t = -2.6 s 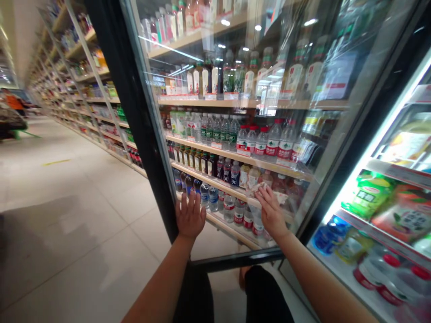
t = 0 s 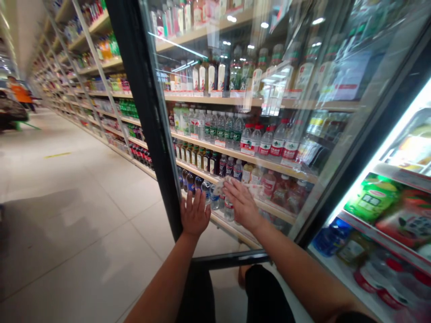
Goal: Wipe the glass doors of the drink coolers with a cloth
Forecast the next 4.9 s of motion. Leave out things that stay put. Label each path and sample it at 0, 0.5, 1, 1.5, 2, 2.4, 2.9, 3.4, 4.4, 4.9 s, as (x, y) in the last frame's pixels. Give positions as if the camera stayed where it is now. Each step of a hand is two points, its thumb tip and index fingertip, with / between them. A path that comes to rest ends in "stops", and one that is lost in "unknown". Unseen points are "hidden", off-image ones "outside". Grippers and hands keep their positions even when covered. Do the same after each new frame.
whitish cleaning cloth: (228, 188) (252, 175) (265, 173) (266, 182) (268, 177) (313, 167) (289, 156) (238, 182) (313, 167) (282, 152)
black-framed glass cooler door: (248, 124) (247, 123) (249, 122) (247, 123) (247, 124) (247, 123) (245, 122) (247, 122) (243, 82) (241, 71)
right hand: (234, 199)/(222, 188) (249, 188)/(244, 175) (264, 184)/(259, 170) (257, 191)/(255, 178) (266, 185)/(261, 173) (304, 176)/(313, 164) (284, 171)/(289, 154) (237, 195)/(226, 184) (300, 178)/(313, 164) (266, 172)/(276, 149)

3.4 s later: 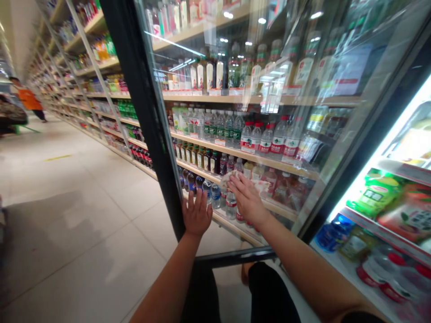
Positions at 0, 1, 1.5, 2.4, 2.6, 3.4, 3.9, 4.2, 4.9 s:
whitish cleaning cloth: (239, 181) (314, 164) (282, 149) (263, 140) (255, 144) (277, 180) (269, 175) (265, 179) (254, 176)
black-framed glass cooler door: (246, 120) (242, 80) (240, 69) (233, 37) (234, 51) (240, 121) stops
right hand: (239, 194)/(227, 183) (301, 175)/(314, 161) (267, 170)/(277, 146) (260, 159)/(253, 139) (245, 160)/(246, 142) (268, 191)/(275, 177) (262, 190)/(265, 176) (260, 189)/(261, 173) (250, 190)/(247, 175)

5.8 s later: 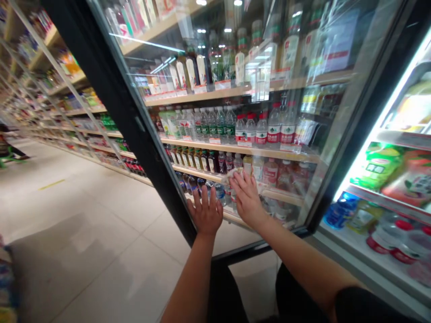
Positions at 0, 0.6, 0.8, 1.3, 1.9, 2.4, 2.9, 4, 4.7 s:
whitish cleaning cloth: (238, 178) (224, 155) (216, 164) (233, 154) (286, 150) (291, 149) (299, 150) (293, 173) (265, 190)
black-framed glass cooler door: (232, 115) (232, 112) (232, 112) (230, 111) (231, 111) (251, 102) (269, 85) (253, 113) (252, 134)
left hand: (217, 200)/(213, 188) (215, 199)/(212, 188) (216, 200)/(212, 188) (214, 199)/(211, 188) (214, 199)/(211, 188) (211, 201)/(211, 189) (209, 204)/(211, 192) (209, 199)/(209, 188) (215, 198)/(207, 185)
right hand: (239, 190)/(229, 175) (229, 173)/(216, 161) (218, 177)/(206, 165) (238, 166)/(224, 153) (284, 162)/(281, 146) (285, 164)/(290, 147) (287, 167)/(294, 150) (276, 190)/(283, 176) (267, 201)/(264, 191)

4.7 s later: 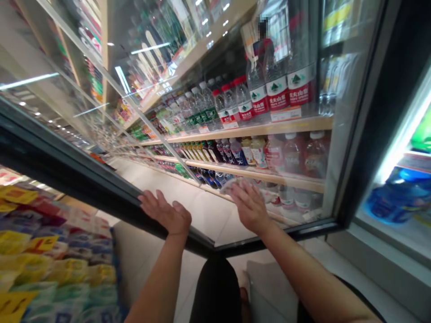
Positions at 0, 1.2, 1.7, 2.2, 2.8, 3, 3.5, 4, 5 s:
whitish cleaning cloth: (237, 187) (242, 180) (299, 162) (253, 179) (255, 187) (286, 170) (272, 171) (234, 222) (330, 170)
black-framed glass cooler door: (215, 112) (205, 126) (205, 121) (208, 132) (207, 134) (208, 135) (208, 138) (206, 134) (207, 133)
left hand: (177, 202)/(157, 191) (180, 198)/(162, 185) (209, 194)/(200, 179) (212, 190)/(203, 176) (212, 186)/(205, 172) stops
right hand: (244, 199)/(232, 189) (248, 196)/(239, 182) (285, 182)/(296, 165) (254, 198)/(246, 185) (256, 201)/(246, 190) (275, 189)/(279, 174) (269, 189)/(265, 175) (239, 229)/(226, 227) (315, 179)/(338, 162)

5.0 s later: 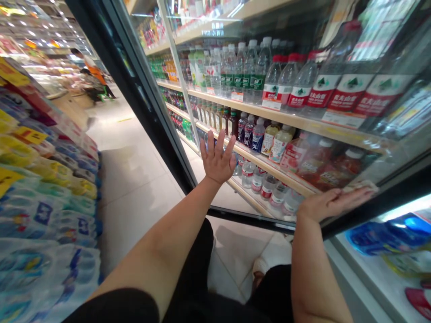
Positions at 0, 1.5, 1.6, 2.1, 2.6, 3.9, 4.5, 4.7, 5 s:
whitish cleaning cloth: (358, 188) (329, 155) (289, 151) (359, 160) (359, 151) (300, 159) (339, 157) (320, 135) (268, 126)
black-framed glass cooler door: (260, 97) (258, 96) (258, 96) (257, 95) hidden (262, 95) (260, 86) (261, 76) (260, 67)
right hand: (338, 190)/(370, 185) (293, 172)/(325, 155) (268, 171)/(283, 151) (329, 170)/(360, 161) (329, 175)/(334, 158) (277, 179)/(295, 162) (314, 175)/(333, 157) (298, 158)/(313, 133) (265, 143)/(259, 116)

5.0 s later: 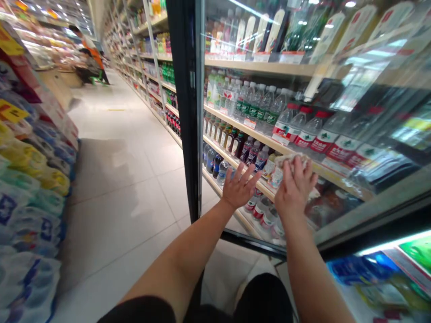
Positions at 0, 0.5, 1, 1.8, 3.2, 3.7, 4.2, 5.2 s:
whitish cleaning cloth: (294, 169) (275, 157) (270, 144) (274, 150) (331, 160) (325, 168) (321, 177) (323, 189)
black-framed glass cooler door: (290, 121) (292, 119) (299, 117) (300, 117) (302, 114) stops
right hand: (287, 180)/(289, 161) (270, 170)/(260, 148) (271, 165)/(260, 145) (271, 165)/(266, 142) (311, 181)/(320, 161) (308, 187)/(313, 168) (309, 192)/(313, 174) (310, 203)/(317, 186)

